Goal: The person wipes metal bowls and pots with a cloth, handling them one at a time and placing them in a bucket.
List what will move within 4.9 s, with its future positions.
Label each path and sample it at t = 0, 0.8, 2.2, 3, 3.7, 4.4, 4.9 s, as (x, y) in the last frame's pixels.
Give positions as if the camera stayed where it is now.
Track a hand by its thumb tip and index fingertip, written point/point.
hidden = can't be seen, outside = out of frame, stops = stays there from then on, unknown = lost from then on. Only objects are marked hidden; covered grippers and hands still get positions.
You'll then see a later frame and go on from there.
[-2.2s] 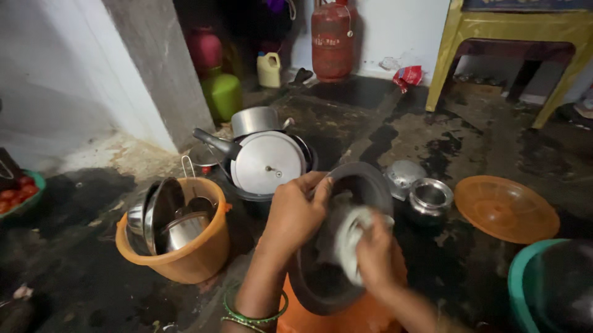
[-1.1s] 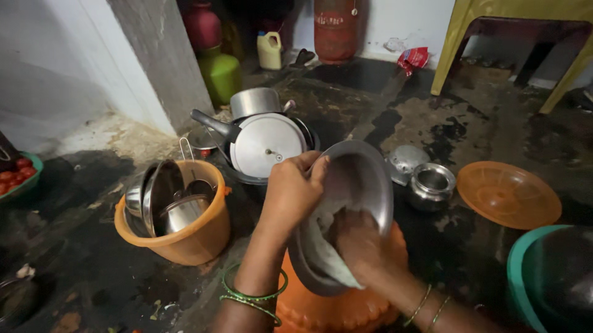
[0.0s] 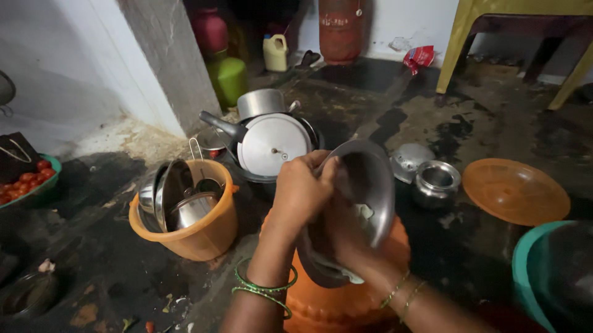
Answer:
pale green cloth: (357, 242) (374, 249) (360, 271) (344, 287) (342, 248) (357, 264) (353, 263)
left hand: (335, 158)/(329, 156) (337, 162)/(330, 157) (336, 168)/(334, 157) (334, 170)/(326, 162) (332, 174)/(329, 165) (325, 167)/(323, 158) (324, 169)/(323, 162)
right hand: (309, 216)/(316, 188) (372, 236)/(360, 226) (333, 248)/(325, 231) (315, 240)/(312, 207) (347, 174)/(345, 175) (319, 206)/(323, 185) (322, 201)/(327, 184)

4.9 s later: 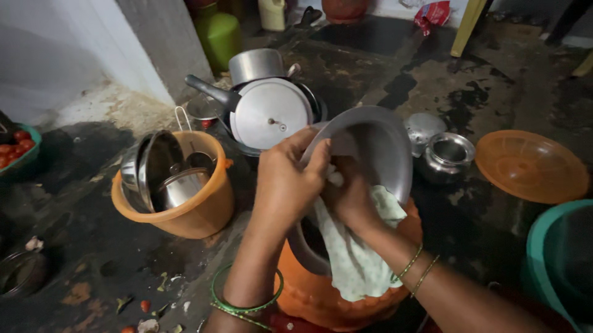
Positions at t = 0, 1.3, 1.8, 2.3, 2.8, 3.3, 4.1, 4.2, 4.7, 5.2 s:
wide-rimmed aluminium pot: (350, 187) (362, 186) (361, 185) (372, 183) (373, 182) (378, 169) (390, 170) (391, 159) (389, 179) (389, 177)
pale green cloth: (357, 245) (358, 249) (359, 246) (370, 276) (375, 295) (343, 287) (369, 274) (356, 276) (374, 272) (365, 286)
left hand: (327, 143)/(327, 134) (350, 148)/(347, 135) (352, 137)/(345, 124) (362, 134)/(356, 125) (358, 138)/(354, 128) (360, 146)/(360, 112) (366, 154)/(362, 109) (363, 155)/(362, 111) (360, 148)/(370, 108) (360, 149)/(376, 109)
right hand: (323, 178)/(329, 158) (321, 181)/(321, 165) (331, 169)/(337, 161) (330, 220)/(325, 204) (334, 226)/(330, 206) (339, 246)/(344, 208) (357, 242)/(359, 205) (350, 236)/(357, 206) (362, 250)/(356, 213) (336, 222)/(324, 193)

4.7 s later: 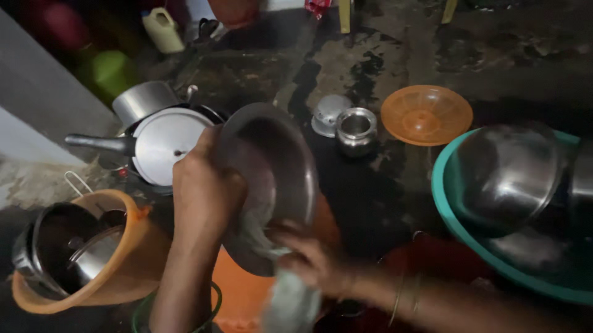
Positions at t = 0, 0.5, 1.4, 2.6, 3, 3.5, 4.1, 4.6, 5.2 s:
wide-rimmed aluminium pot: (265, 185) (262, 183) (253, 184) (275, 218) (264, 237) (250, 234) (264, 243) (259, 248) (255, 247)
pale green cloth: (283, 277) (288, 290) (313, 295) (362, 178) (241, 167) (279, 168) (280, 169) (270, 182) (270, 181)
left hand: (224, 166)/(221, 122) (222, 167)/(225, 122) (240, 194)/(207, 141) (243, 152)/(223, 168) (231, 183)/(225, 185) (198, 200)/(199, 213) (188, 194)/(203, 217) (182, 192)/(193, 221) (167, 195)/(186, 228)
right hand: (267, 259)/(251, 227) (244, 238)/(224, 214) (272, 268)/(263, 234) (341, 131)/(343, 105) (233, 197)/(204, 164) (256, 130)/(243, 116) (252, 140)/(248, 131) (251, 150)/(248, 142) (260, 141)/(255, 141)

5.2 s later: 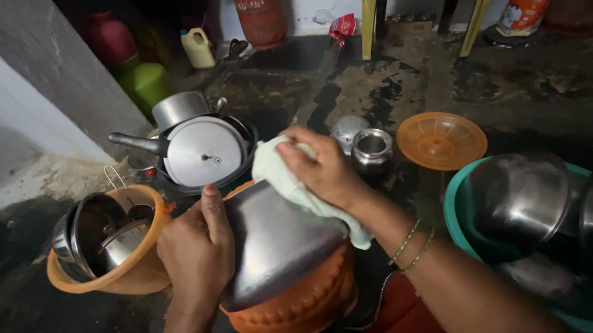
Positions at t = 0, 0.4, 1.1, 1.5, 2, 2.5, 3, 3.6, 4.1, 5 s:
wide-rimmed aluminium pot: (280, 242) (277, 241) (300, 280) (318, 275) (311, 266) (304, 266) (263, 220) (254, 231) (249, 219) (244, 225)
pale green cloth: (296, 185) (301, 183) (356, 198) (318, 207) (303, 210) (279, 194) (370, 142) (278, 227) (311, 238) (305, 216)
left hand: (211, 188)/(220, 220) (201, 194)/(211, 224) (189, 278)/(222, 275) (247, 223)/(253, 246) (240, 209)/(252, 216) (252, 218)/(247, 225) (172, 188)/(188, 195) (188, 196)/(198, 199) (183, 195)/(190, 201) (220, 176)/(234, 178)
right hand: (291, 149)/(285, 149) (302, 147)/(294, 146) (390, 167)/(363, 166) (330, 171)/(323, 177) (272, 177)/(270, 161) (278, 160)/(278, 149) (410, 58)/(374, 72) (221, 253)/(207, 213) (307, 213)/(316, 176) (303, 170)/(294, 173)

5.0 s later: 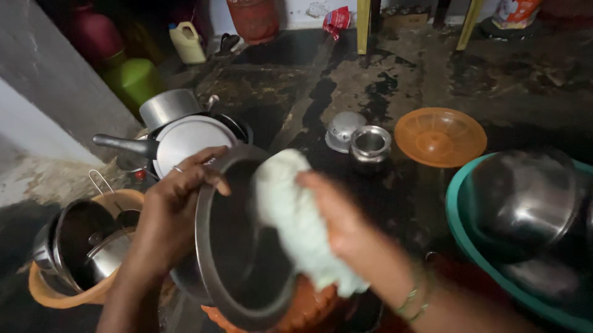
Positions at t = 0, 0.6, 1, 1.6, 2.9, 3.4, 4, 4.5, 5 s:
wide-rimmed aluminium pot: (239, 237) (239, 241) (243, 215) (248, 203) (257, 218) (252, 219) (252, 221) (257, 222) (258, 219)
pale green cloth: (304, 222) (300, 190) (308, 263) (326, 255) (301, 311) (304, 293) (303, 299) (299, 268) (272, 317)
left hand: (212, 184)/(227, 185) (227, 205)/(242, 151) (220, 188)/(225, 146) (210, 195)/(193, 165) (222, 202)/(230, 159) (224, 199)/(229, 160) (221, 203)/(229, 159) stops
right hand: (301, 173)/(291, 176) (272, 273)/(257, 258) (243, 291)/(237, 278) (256, 278)/(252, 259) (254, 239)/(254, 230) (257, 224)/(241, 213) (241, 228)/(228, 218) (243, 218)/(232, 203) (259, 286)/(245, 250)

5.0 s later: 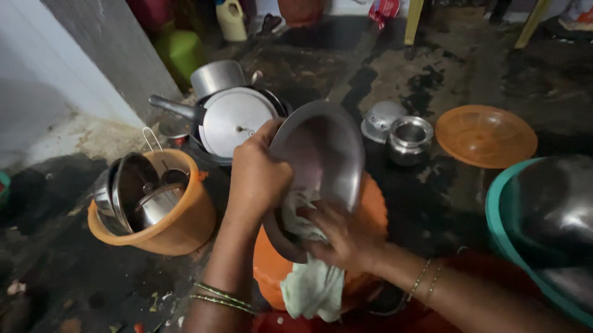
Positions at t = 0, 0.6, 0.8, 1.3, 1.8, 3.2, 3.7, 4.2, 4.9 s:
wide-rimmed aluminium pot: (313, 178) (315, 174) (310, 172) (311, 191) (314, 182) (383, 155) (552, 99) outside outside
pale green cloth: (310, 273) (302, 286) (312, 286) (341, 242) (345, 228) hidden hidden hidden hidden
left hand: (280, 158)/(289, 119) (282, 163)/(282, 123) (284, 149)/(279, 120) (285, 161)/(294, 124) (288, 157)/(290, 120) (290, 126)/(298, 115) (425, 106)/(427, 121) (538, 80)/(512, 87) outside
right hand: (300, 243)/(291, 209) (298, 262)/(290, 213) (300, 248)/(292, 207) (314, 196)/(304, 185) (302, 177)/(290, 155) (398, 217)/(410, 198) outside outside outside

